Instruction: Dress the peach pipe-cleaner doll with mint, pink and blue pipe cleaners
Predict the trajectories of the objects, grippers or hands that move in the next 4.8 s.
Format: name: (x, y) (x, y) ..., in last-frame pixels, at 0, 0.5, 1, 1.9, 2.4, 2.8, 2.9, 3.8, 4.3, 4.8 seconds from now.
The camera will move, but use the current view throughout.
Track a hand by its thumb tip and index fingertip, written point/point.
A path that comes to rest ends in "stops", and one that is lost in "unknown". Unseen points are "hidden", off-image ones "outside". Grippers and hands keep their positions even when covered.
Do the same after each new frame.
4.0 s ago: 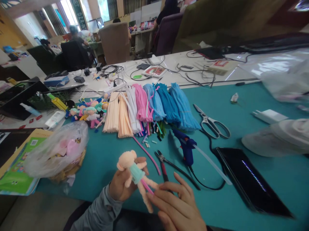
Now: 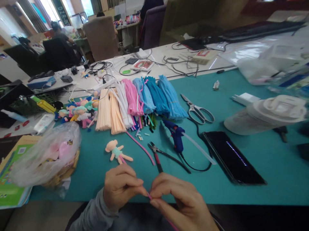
pink pipe cleaner: (149, 196) (147, 196) (145, 199) (143, 194) (146, 192) (145, 192) (145, 192) (148, 195) (140, 184) (140, 184)
left hand: (147, 191)/(144, 185) (149, 200)/(142, 201) (150, 201)/(138, 201) (143, 192)/(141, 192) (145, 188)/(139, 189) (145, 187)/(136, 189) (146, 186)/(136, 189) (153, 190)/(139, 191) (109, 147)/(108, 150) (114, 148)/(111, 140)
right hand: (151, 193)/(152, 202) (147, 201)/(149, 209) (146, 196)/(150, 208) (147, 191)/(145, 198) (152, 192)/(151, 200) (149, 188)/(149, 194) (148, 188)/(148, 195) (156, 181)/(155, 194) unknown

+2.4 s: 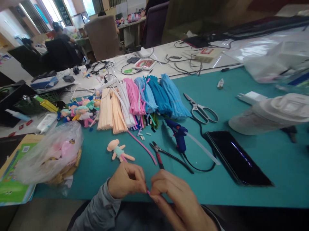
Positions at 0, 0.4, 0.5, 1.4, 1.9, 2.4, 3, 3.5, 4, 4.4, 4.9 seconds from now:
peach pipe-cleaner doll with mint top: (118, 151) (118, 151) (118, 151) (118, 151) (116, 151) (119, 152) (120, 155) (126, 158) stops
pink pipe cleaner: (148, 192) (148, 192) (148, 192) (150, 194) (142, 184) (142, 184) (133, 171) (137, 168) stops
left hand: (147, 188)/(141, 189) (147, 186)/(138, 189) (148, 186)/(138, 188) (155, 189)/(141, 190) (111, 147)/(110, 149) (116, 148)/(112, 140) (117, 150)/(114, 145) (123, 153)/(117, 146) (129, 160)/(119, 143) (132, 160)/(125, 141) (131, 160)/(124, 141)
right hand: (154, 191)/(153, 200) (151, 188)/(151, 193) (150, 188)/(150, 195) (158, 181)/(157, 194) unknown

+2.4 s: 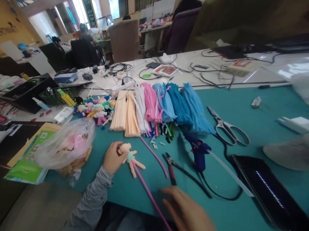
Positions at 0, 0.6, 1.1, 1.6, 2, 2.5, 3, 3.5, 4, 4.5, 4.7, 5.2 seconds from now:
peach pipe-cleaner doll with mint top: (129, 157) (131, 160) (139, 165) (140, 165) (141, 165) (141, 166) (142, 168) (144, 171) (149, 175) (154, 180) (152, 182) (156, 178)
pink pipe cleaner: (151, 196) (143, 180) (148, 178) (148, 179) (149, 178) (149, 179) (151, 181) (154, 185) (158, 186) (160, 200) (160, 206) (162, 224)
left hand: (126, 151)/(123, 143) (128, 155)/(125, 149) (135, 159)/(129, 150) (142, 168)/(131, 148) (145, 169)/(137, 147) (144, 169)/(136, 147) (145, 173)/(138, 153) (146, 177)/(142, 156) (143, 174)/(145, 158) (143, 173)/(144, 162) (145, 176)/(150, 162) (147, 171)/(156, 162)
right hand: (166, 195)/(161, 192) (146, 178)/(148, 178) (152, 180)/(146, 181) (151, 180)/(148, 187) (153, 180)/(149, 189) (154, 182)/(149, 188) (154, 183)/(151, 189) (156, 185)/(153, 191) (160, 185)/(152, 177) (151, 189)/(149, 202) (147, 194)/(146, 204) (151, 187)/(144, 191)

